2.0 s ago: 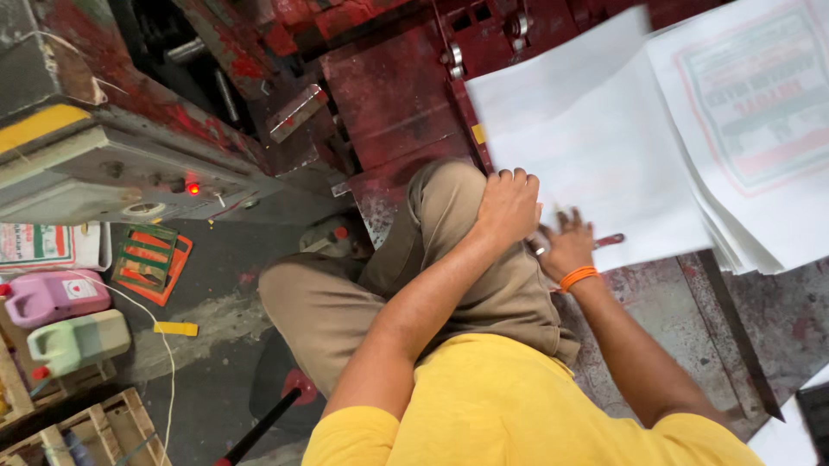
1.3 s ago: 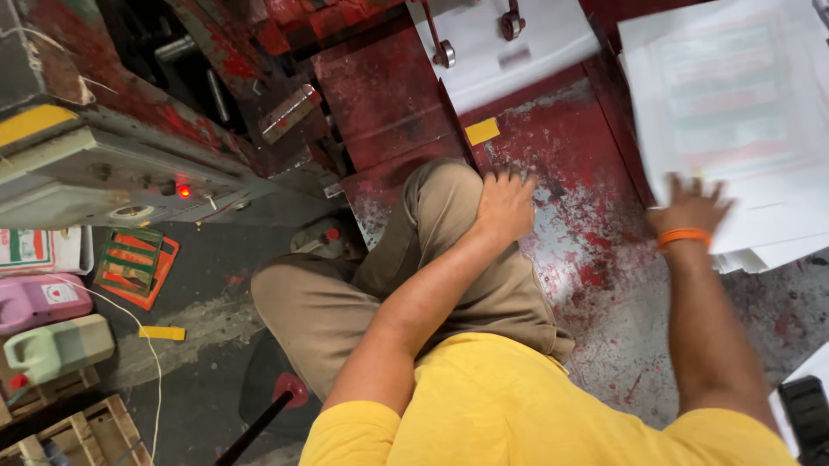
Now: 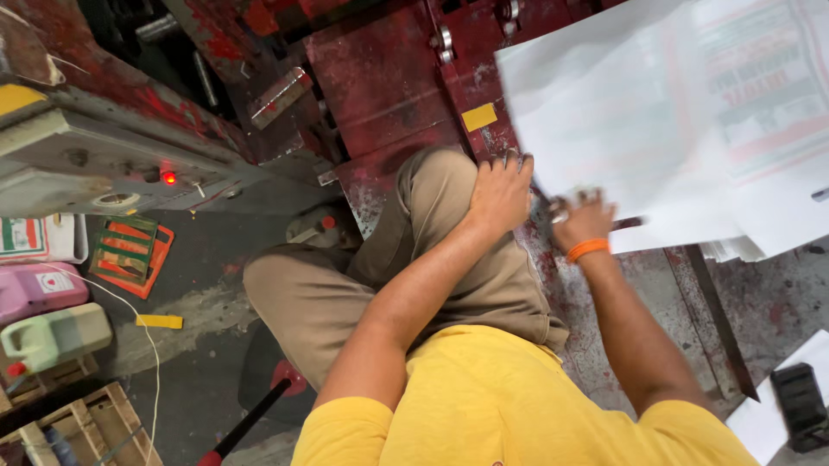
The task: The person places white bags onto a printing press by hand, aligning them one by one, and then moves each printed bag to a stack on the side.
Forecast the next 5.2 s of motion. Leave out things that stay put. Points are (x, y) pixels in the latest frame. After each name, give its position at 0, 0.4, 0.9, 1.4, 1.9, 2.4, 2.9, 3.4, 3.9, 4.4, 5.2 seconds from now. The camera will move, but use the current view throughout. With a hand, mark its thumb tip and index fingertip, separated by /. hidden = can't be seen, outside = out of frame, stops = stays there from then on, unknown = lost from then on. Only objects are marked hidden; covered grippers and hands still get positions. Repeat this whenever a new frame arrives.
white printed bag: (619, 136) (539, 96) (454, 3) hidden hidden hidden hidden hidden hidden hidden hidden
white printed bag: (771, 110) (771, 110) (696, 120) (540, 101) (485, 11) hidden hidden hidden hidden hidden hidden
white printed bag: hidden hidden hidden (740, 112) (714, 115) (541, 109) (502, 24) hidden hidden hidden hidden
white printed bag: hidden hidden hidden hidden hidden (739, 113) (726, 110) (545, 115) (509, 39) hidden hidden
white printed bag: hidden hidden hidden hidden hidden hidden hidden (740, 112) (735, 107) (545, 115) hidden
white printed bag: hidden hidden hidden hidden hidden hidden hidden hidden hidden (738, 112) (621, 136)
left hand: (528, 197)/(525, 157) (517, 185)/(521, 146) (527, 193)/(538, 145) (518, 185)/(536, 137) (527, 195)/(528, 166) (526, 193)/(528, 148) (524, 190)/(545, 145) (521, 189)/(544, 135) (525, 197)/(523, 166) (527, 194)/(524, 160) (531, 194)/(545, 138)
right hand: (560, 213)/(558, 196) (517, 190)/(526, 158) (605, 199)/(621, 168) (505, 197)/(506, 166) (630, 197)/(649, 162) (509, 205)/(515, 173) (642, 193)/(667, 155) (506, 210)/(515, 172) (659, 185)/(694, 156) (509, 217)/(514, 185) (551, 211)/(556, 196)

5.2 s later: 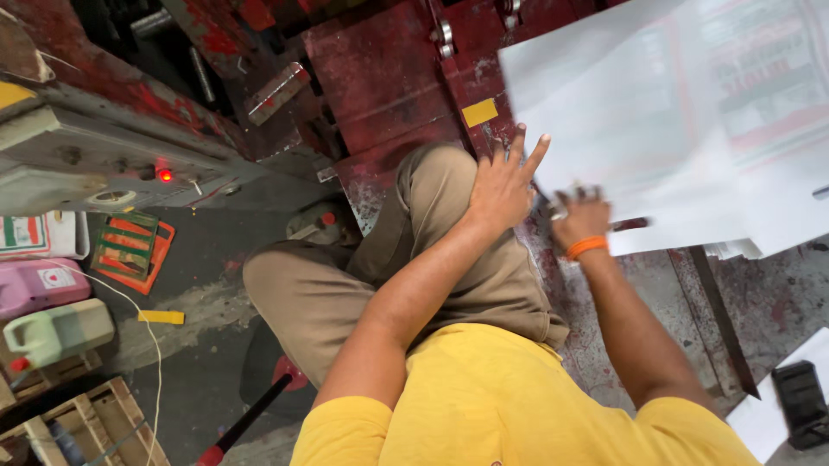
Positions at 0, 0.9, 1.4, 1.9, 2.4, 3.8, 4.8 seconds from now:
white printed bag: (622, 132) (460, 3) hidden hidden hidden hidden hidden
white printed bag: (771, 110) (679, 123) (538, 95) (495, 11) hidden hidden hidden
white printed bag: hidden hidden (744, 106) (717, 110) (542, 102) hidden hidden
white printed bag: hidden hidden hidden hidden hidden (744, 108) (531, 78)
left hand: (531, 191)/(545, 133) (530, 194)/(520, 173) (518, 184)/(520, 154) (529, 195)/(525, 164) (528, 192)/(526, 152) (513, 198)/(503, 186) (514, 198)/(505, 192)
right hand: (552, 207)/(557, 192) (596, 195)/(615, 172) (509, 189)/(518, 154) (625, 186)/(646, 155) (511, 203)/(516, 167) (651, 166)/(704, 139) (644, 167)/(691, 139)

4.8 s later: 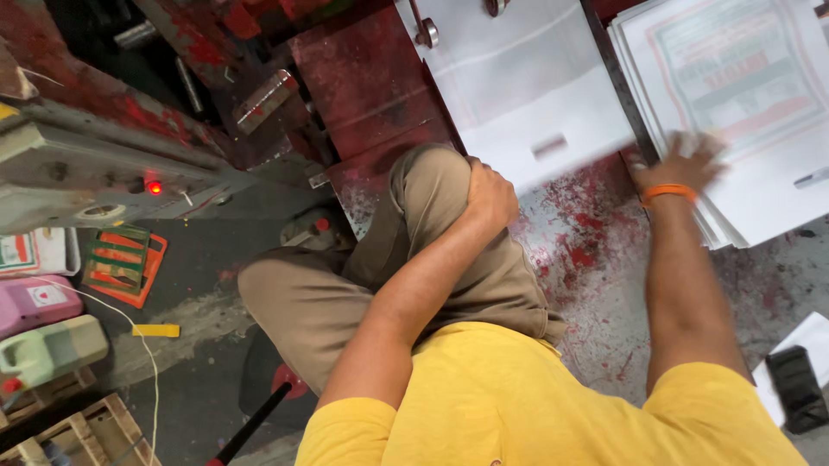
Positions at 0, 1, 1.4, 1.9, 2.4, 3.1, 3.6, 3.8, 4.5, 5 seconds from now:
white printed bag: (732, 104) (524, 86) hidden hidden hidden hidden hidden hidden hidden hidden
white printed bag: hidden (731, 101) (637, 129) (527, 95) (428, 0) hidden hidden hidden hidden hidden
white printed bag: hidden hidden (746, 102) (746, 102) (667, 116) (521, 87) hidden hidden hidden hidden
white printed bag: hidden hidden hidden hidden hidden (731, 101) (589, 133) (536, 110) hidden hidden
white printed bag: hidden hidden hidden hidden hidden hidden (735, 101) (735, 101) (660, 117) (530, 95)
left hand: (506, 199)/(497, 193) (510, 198)/(500, 177) (516, 195)/(508, 179) (511, 183)/(518, 141) (519, 190)/(517, 159) (513, 193)/(506, 171) (523, 194)/(510, 173) (525, 193)/(511, 173) (523, 194)/(511, 179) (519, 189)/(514, 148)
right hand: (634, 164)/(679, 134) (605, 152)/(641, 135) (573, 203)/(582, 184) (514, 187)/(523, 156) (584, 204)/(604, 171) (613, 152)/(649, 142) (535, 222)/(538, 199) (505, 216)/(510, 182) (588, 205)/(603, 173) (509, 189)/(516, 161)

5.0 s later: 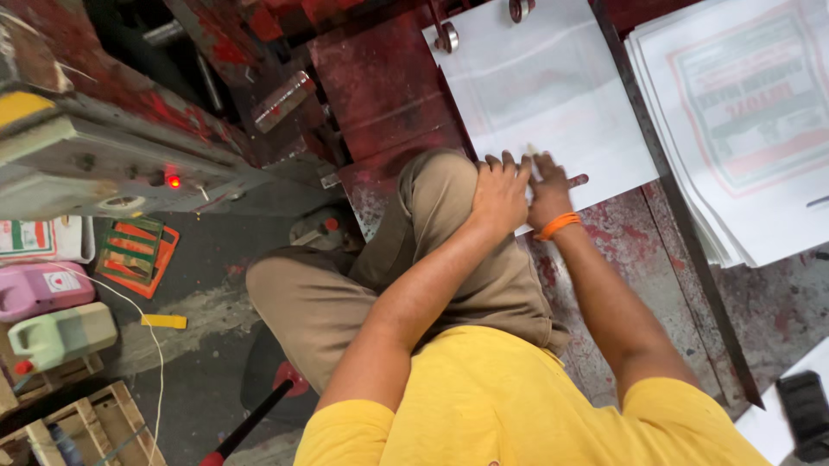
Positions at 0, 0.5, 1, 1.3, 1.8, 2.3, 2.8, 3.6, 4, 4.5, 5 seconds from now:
white printed bag: (541, 104) (469, 11) hidden hidden hidden hidden hidden hidden hidden hidden hidden
white printed bag: (745, 116) (700, 130) (544, 110) (525, 76) hidden hidden hidden hidden hidden hidden hidden
white printed bag: hidden hidden hidden (762, 114) (576, 146) (526, 83) hidden hidden hidden hidden hidden
white printed bag: hidden hidden hidden hidden (754, 113) (754, 113) (624, 137) (484, 8) hidden hidden hidden
white printed bag: hidden hidden hidden hidden hidden hidden (777, 112) (734, 114) (568, 145) (514, 42) hidden
white printed bag: hidden hidden hidden hidden hidden hidden hidden hidden (760, 111) (762, 108) (605, 148)
left hand: (527, 196)/(523, 155) (528, 193)/(541, 146) (529, 193)/(552, 141) (515, 203)/(506, 193) (540, 199)/(564, 148) (516, 205)/(499, 191) (536, 199)/(554, 147) (518, 169)/(528, 126) (488, 124)/(504, 67) (484, 146)/(467, 113) (484, 137)/(486, 101)
right hand: (517, 196)/(525, 169) (611, 201)/(626, 173) (511, 198)/(517, 172) (658, 174)/(723, 137) (533, 236)/(534, 209) (608, 157)/(634, 160) (570, 212)/(574, 197) (650, 196)/(677, 161) (517, 239)/(516, 217) (649, 168)/(709, 129) (536, 225)/(540, 212)

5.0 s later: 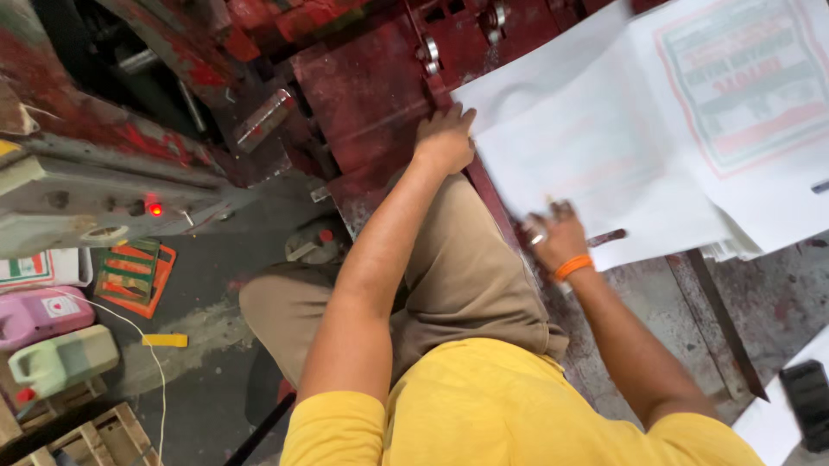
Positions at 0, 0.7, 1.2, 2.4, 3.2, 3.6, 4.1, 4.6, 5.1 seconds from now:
white printed bag: (589, 149) (454, 7) hidden hidden hidden hidden hidden hidden hidden
white printed bag: (741, 106) (734, 105) (535, 122) hidden hidden hidden hidden hidden hidden
white printed bag: hidden hidden (741, 99) (526, 101) hidden hidden hidden hidden hidden
white printed bag: hidden hidden hidden (740, 103) (537, 129) (504, 72) hidden hidden hidden
white printed bag: hidden hidden hidden hidden (736, 102) (736, 102) (594, 145) (516, 80) hidden
white printed bag: hidden hidden hidden hidden hidden hidden (743, 101) (743, 101) (593, 127)
left hand: (469, 141)/(470, 105) (464, 140)/(459, 101) (463, 140)/(462, 128) (492, 178)/(494, 145) (517, 217)/(514, 180) (516, 228)/(503, 219) (520, 157)/(513, 134) (481, 150)/(467, 128) (482, 142)/(462, 127)
right hand: (527, 226)/(530, 212) (656, 189)/(694, 151) (497, 219)/(496, 191) (515, 181)/(521, 154) (506, 231)/(510, 201) (608, 158)/(659, 126) (538, 223)/(541, 209) (589, 172)/(609, 178) (547, 204)/(548, 194)

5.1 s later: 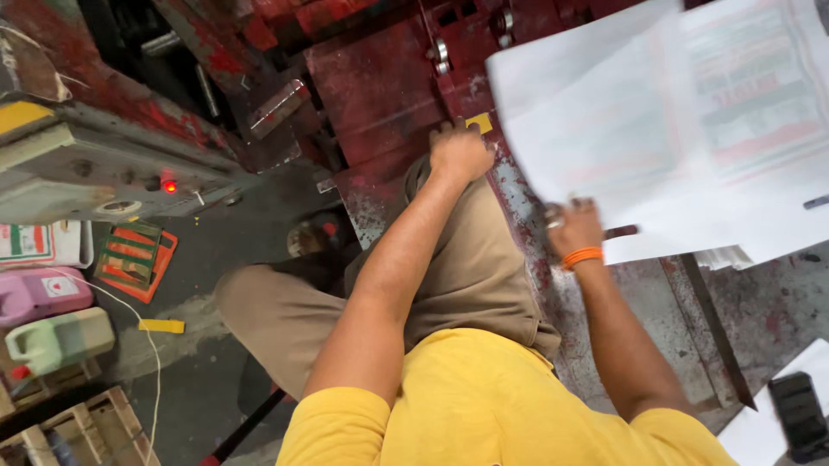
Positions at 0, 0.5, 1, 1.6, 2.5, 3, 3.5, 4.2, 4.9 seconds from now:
white printed bag: (598, 140) (530, 104) hidden hidden hidden hidden hidden hidden hidden
white printed bag: (754, 114) (754, 114) (610, 145) (522, 88) hidden hidden hidden hidden hidden
white printed bag: hidden hidden (747, 119) (747, 119) (532, 112) hidden hidden hidden hidden
white printed bag: hidden hidden hidden hidden (740, 122) (644, 135) (535, 113) hidden hidden
white printed bag: hidden hidden hidden hidden hidden (753, 121) (753, 121) (585, 145) (512, 42)
white printed bag: hidden hidden hidden hidden hidden hidden hidden (750, 119) (718, 124)
left hand: (491, 149)/(471, 134) (496, 145)/(486, 114) (486, 160)/(471, 147) (483, 157)/(478, 149) (499, 149)/(495, 119) (498, 149)/(506, 100) (497, 159)/(504, 101) (518, 175)/(513, 161) (548, 220)/(535, 204)
right hand: (551, 214)/(552, 204) (562, 188)/(568, 156) (558, 226)/(559, 216) (620, 182)/(671, 154) (536, 192)/(547, 166) (590, 221)/(596, 203) (511, 214)/(519, 183) (528, 245)/(532, 228) (629, 215)/(650, 184)

